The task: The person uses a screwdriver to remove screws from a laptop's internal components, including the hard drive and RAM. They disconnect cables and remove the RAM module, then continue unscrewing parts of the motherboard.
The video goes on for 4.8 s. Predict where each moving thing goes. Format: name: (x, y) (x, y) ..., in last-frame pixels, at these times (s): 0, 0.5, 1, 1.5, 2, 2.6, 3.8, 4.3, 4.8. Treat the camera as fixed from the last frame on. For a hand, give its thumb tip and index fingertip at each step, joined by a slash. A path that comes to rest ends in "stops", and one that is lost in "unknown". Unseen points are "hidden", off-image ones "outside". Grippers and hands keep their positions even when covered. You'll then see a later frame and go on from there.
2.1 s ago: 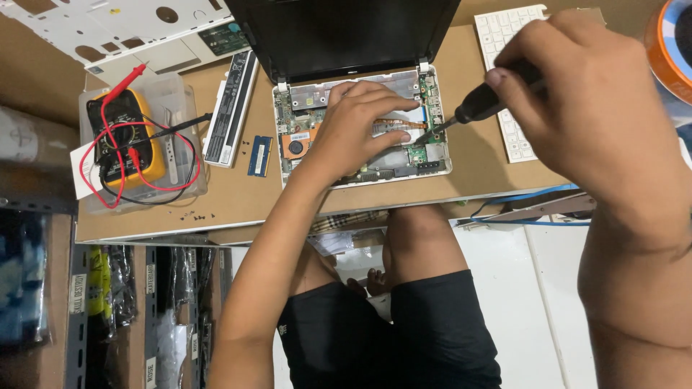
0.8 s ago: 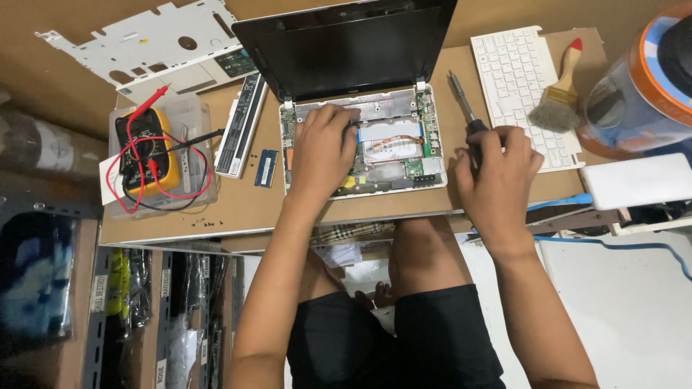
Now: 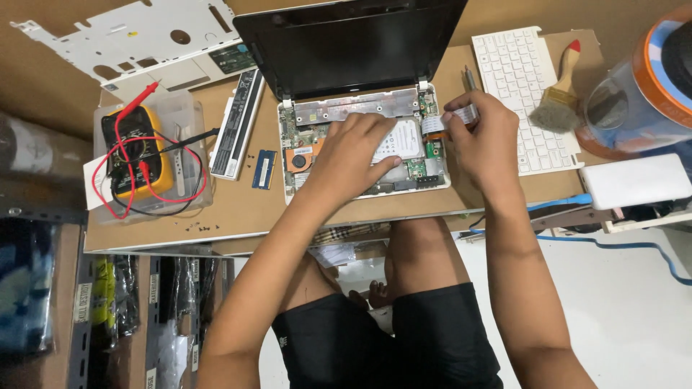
black-handled screwdriver: (471, 86) (471, 86) (471, 86) (471, 86) (471, 86) (471, 86) (471, 86) (471, 86) (485, 127)
white ribbon cable with orange flex strip: (449, 120) (456, 118) (455, 111) (436, 112) (447, 109) (459, 106) (440, 117) (393, 128) (393, 128)
left hand: (394, 157)/(395, 123) (417, 156)/(420, 123) (355, 172)/(354, 149) (353, 175)/(366, 149) (354, 173)/(363, 145) (360, 171)/(357, 149) (363, 161)/(361, 130) (361, 165)/(359, 127) (298, 174)/(285, 150)
right hand: (453, 115)/(450, 107) (458, 112)/(460, 104) (458, 104)/(461, 96) (449, 101)/(452, 92) (426, 133)/(405, 134) (380, 158)/(373, 140) (447, 136)/(448, 99) (426, 161)/(433, 124) (478, 156)/(498, 126)

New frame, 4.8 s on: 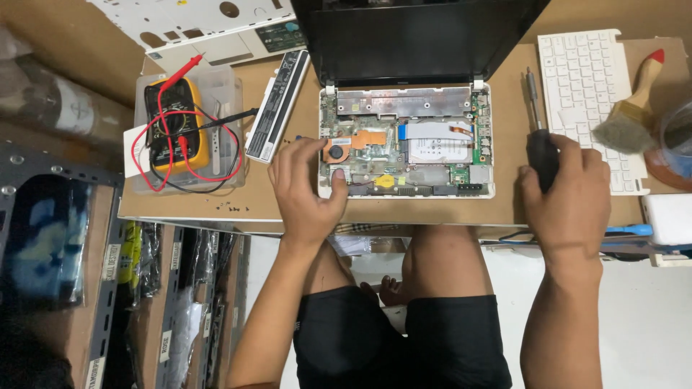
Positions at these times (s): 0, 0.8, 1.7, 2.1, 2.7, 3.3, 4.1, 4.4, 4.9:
black-handled screwdriver: (538, 138) (593, 132) (420, 152) (408, 152) (403, 150) (379, 159) (372, 146) (368, 145) (354, 129)
left hand: (336, 168)/(325, 141) (303, 172)/(307, 149) (302, 172)/(309, 152) (302, 174)/(308, 152) (303, 174)/(309, 152) (303, 172)/(310, 154) (352, 174)/(380, 136) (383, 165)/(356, 128) (371, 152)/(349, 127)
right hand: (527, 169)/(555, 139) (654, 168)/(640, 189) (418, 151)/(437, 128) (396, 155)/(418, 131) (392, 153)/(413, 131) (377, 178)/(383, 151) (363, 154)/(383, 138) (343, 186)/(345, 139) (332, 151)/(369, 113)

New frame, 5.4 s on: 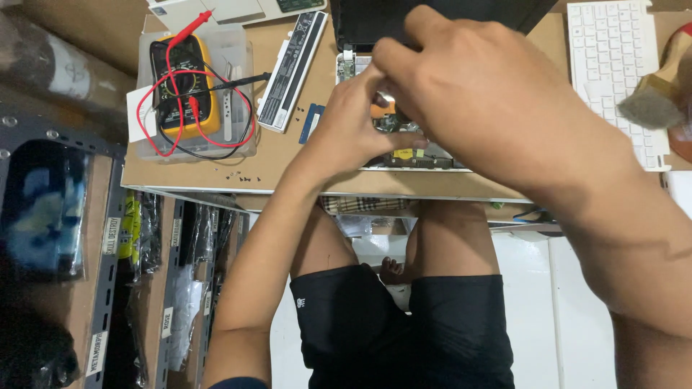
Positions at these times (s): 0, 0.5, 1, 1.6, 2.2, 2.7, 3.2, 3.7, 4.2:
black-handled screwdriver: (398, 103) (406, 108) (405, 109) (439, 89) (679, 32) (675, 61) (485, 106) (463, 110) (461, 111)
left hand: (434, 144)/(410, 88) (406, 135)/(414, 127) (407, 132)/(397, 133) (385, 151)/(389, 119) (522, 148)/(502, 149) (528, 140)/(549, 118) (423, 138)/(434, 120) (429, 137)/(437, 125) (426, 137)/(434, 126)
right hand: (407, 86)/(417, 81) (424, 100)/(406, 92) (395, 113)/(400, 87) (446, 87)/(452, 54) outside outside (496, 86)/(517, 74) (474, 92)/(495, 78) (468, 93)/(494, 83)

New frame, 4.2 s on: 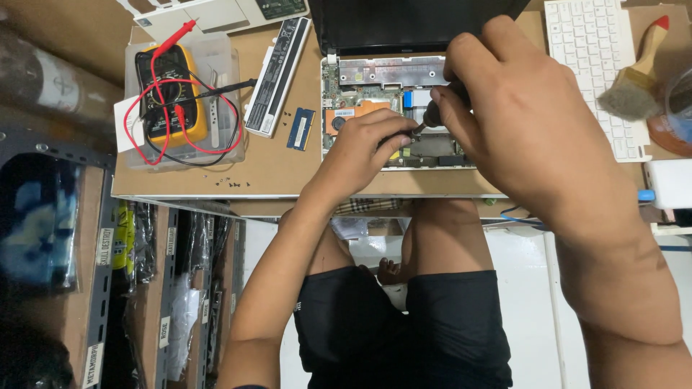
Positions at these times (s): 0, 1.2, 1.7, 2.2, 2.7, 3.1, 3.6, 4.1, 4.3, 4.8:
black-handled screwdriver: (438, 110) (430, 80) (423, 118) (421, 118) (419, 117) (414, 111) (428, 111) (457, 95) (490, 91) (636, 75)
left hand: (409, 137)/(417, 127) (416, 130)/(412, 126) (428, 134)/(408, 129) (431, 134)/(410, 125) (440, 137)/(422, 106) (438, 137)/(421, 107) (422, 133)/(411, 124) (404, 154)/(406, 131) (408, 143)/(403, 138) (467, 141)/(459, 136)
right hand: (443, 92)/(468, 82) (411, 99)/(444, 58) (427, 135)/(420, 103) unknown

